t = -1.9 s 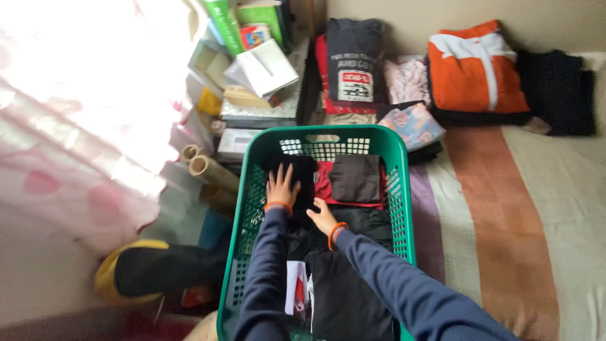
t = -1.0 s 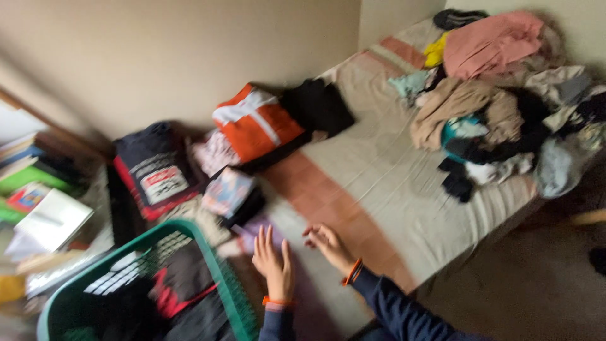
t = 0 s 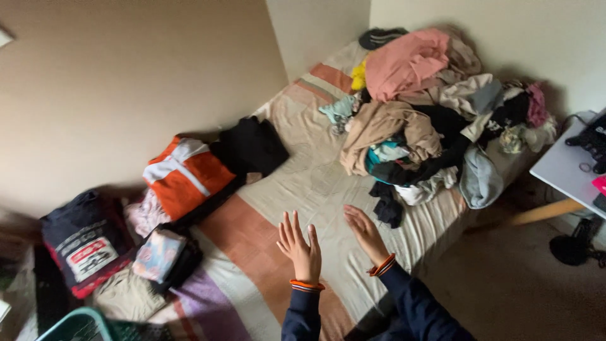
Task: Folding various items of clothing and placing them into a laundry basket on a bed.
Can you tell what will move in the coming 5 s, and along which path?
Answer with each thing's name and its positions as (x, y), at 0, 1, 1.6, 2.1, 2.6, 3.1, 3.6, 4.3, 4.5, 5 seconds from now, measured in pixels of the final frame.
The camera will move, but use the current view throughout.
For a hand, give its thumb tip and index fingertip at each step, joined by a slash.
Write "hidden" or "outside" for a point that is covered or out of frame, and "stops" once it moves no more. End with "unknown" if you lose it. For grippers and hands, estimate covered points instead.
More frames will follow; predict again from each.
multicolored long-sleeve garment with teal legs: (385, 155) (365, 159) (356, 153) (280, 225) (305, 266) (315, 292) (369, 258) (346, 271) (333, 258) (288, 251)
left hand: (312, 228)/(295, 212) (362, 200)/(351, 194) (333, 179)/(326, 179) (220, 297)/(235, 296) outside outside (346, 310)/(341, 307) (318, 311)/(307, 307) (330, 321)/(323, 323) (297, 253)/(277, 243)
right hand: (348, 217)/(344, 206) (365, 166)/(366, 166) (363, 180)/(353, 182) (325, 214)/(319, 210) (360, 230)/(363, 220) (333, 264)/(332, 260) (410, 210)/(413, 207) (325, 238)/(324, 241) (318, 211)/(317, 213) (285, 210)/(276, 219)

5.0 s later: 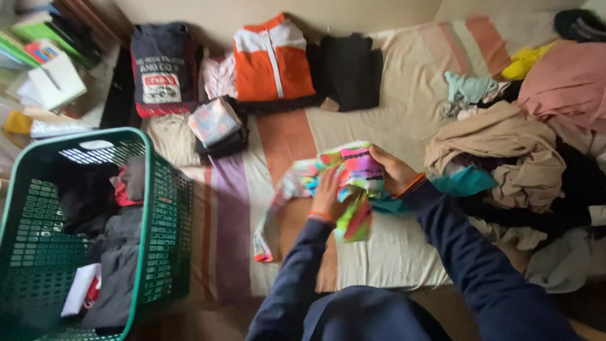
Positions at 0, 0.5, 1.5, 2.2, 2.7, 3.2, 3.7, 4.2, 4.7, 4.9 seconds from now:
multicolored long-sleeve garment with teal legs: (348, 185) (382, 186) (348, 198) (347, 200) (363, 213) (374, 223) (355, 228) (369, 232) (359, 233) (352, 228)
left hand: (351, 191)/(341, 171) (358, 214)/(354, 214) (283, 148)/(321, 140) (267, 200)/(279, 190) (313, 198)/(296, 186) (343, 201)/(343, 203) (351, 198)/(349, 200) (363, 223)/(369, 207) (355, 193)/(354, 186) (339, 187)/(340, 182)
right hand: (372, 148)/(357, 150) (420, 130)/(404, 133) (394, 167)/(364, 168) (433, 175)/(421, 168) (398, 198)/(383, 192) (427, 183)/(419, 175) (371, 206)/(367, 193) (382, 189)/(373, 195) (361, 212)/(362, 197) (358, 213)/(364, 205)

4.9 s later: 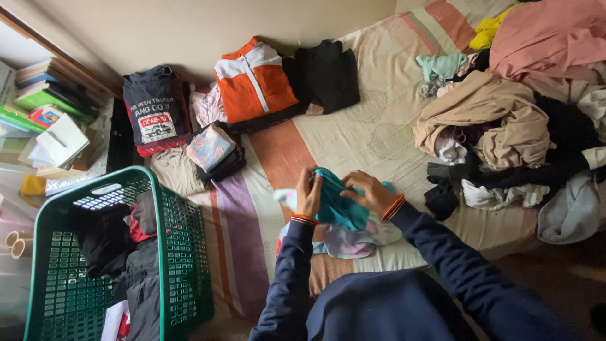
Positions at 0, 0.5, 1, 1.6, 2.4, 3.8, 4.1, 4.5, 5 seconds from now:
multicolored long-sleeve garment with teal legs: (339, 210) (344, 213) (355, 208) (360, 191) (362, 200) (323, 210) (345, 208) (349, 201) (355, 197)
left hand: (321, 175)/(322, 171) (312, 175)/(312, 173) (321, 181)/(323, 178) (334, 172)/(339, 170) (326, 169)/(341, 167) (330, 202)/(321, 201) (327, 198)/(333, 199) (329, 184)/(338, 180) (331, 186)/(326, 183)
right hand: (342, 195)/(345, 186) (337, 180)/(337, 177) (357, 159)/(357, 163) (364, 174)/(357, 161) (362, 166)/(360, 163) (333, 188)/(336, 189) (360, 180)/(351, 189) (350, 190)/(358, 179) (358, 157)/(356, 161)

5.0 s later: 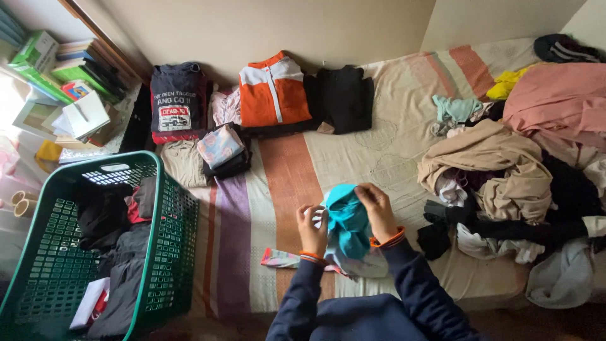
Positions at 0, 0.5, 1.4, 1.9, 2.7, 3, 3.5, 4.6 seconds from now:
multicolored long-sleeve garment with teal legs: (347, 227) (342, 233) (335, 227) (342, 227) (338, 224) (327, 225) (322, 231) (331, 236)
left hand: (327, 212)/(322, 209) (320, 206)/(328, 207) (315, 193)/(321, 193) (326, 205)/(336, 204) (329, 204)/(316, 183) (309, 178)/(314, 174) (261, 187)/(247, 174) (315, 223)/(328, 220)
right hand: (357, 190)/(354, 192) (342, 193)/(345, 189) (358, 180)/(353, 182) (364, 193)/(355, 202) (347, 187)/(346, 186) (326, 221)/(328, 192) (344, 215)/(342, 210) (354, 218)/(355, 221)

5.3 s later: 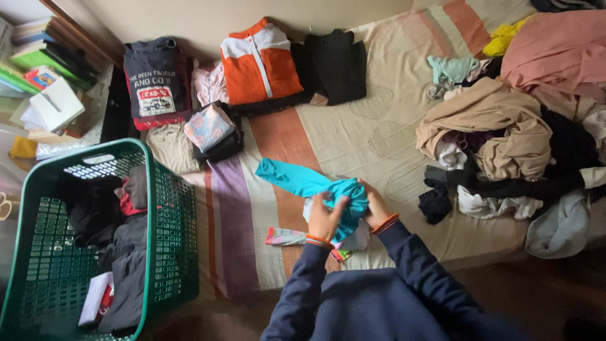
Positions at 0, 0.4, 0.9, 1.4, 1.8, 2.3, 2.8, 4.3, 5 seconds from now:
left hand: (338, 198)/(326, 198) (327, 194)/(337, 190) (331, 202)/(317, 188) (323, 191)/(335, 184) (341, 193)/(329, 180) (329, 190)/(342, 192) (327, 191)/(339, 187) (340, 185)/(336, 187) (336, 202)/(337, 196)
right hand: (362, 179)/(350, 182) (354, 195)/(352, 192) (349, 196)/(349, 196) (369, 185)/(361, 182) (379, 176)/(374, 175) (373, 185)/(369, 179) (355, 194)/(357, 182) (355, 197)/(351, 184) (363, 176)/(358, 182)

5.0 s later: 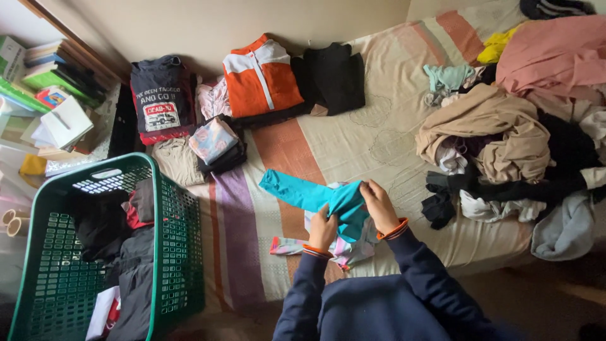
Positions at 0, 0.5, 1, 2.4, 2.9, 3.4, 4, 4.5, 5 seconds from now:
multicolored long-sleeve garment with teal legs: (343, 210) (338, 210) (335, 214) (337, 216) (344, 209) (345, 216) (321, 201) (322, 212) (300, 211)
left hand: (335, 211)/(336, 205) (336, 207)/(338, 198) (319, 198)/(328, 197) (317, 196)/(333, 194) (343, 195)/(326, 176) (354, 197)/(339, 197) (285, 175)/(271, 163) (341, 241)/(330, 226) (283, 234)/(284, 236)
right hand: (361, 184)/(357, 190) (356, 190)/(349, 190) (353, 198)/(347, 198) (344, 206)/(336, 200) (347, 168)/(350, 163) (345, 178)/(347, 169) (367, 219)/(381, 204) (339, 212)/(341, 208) (335, 227)/(334, 221)

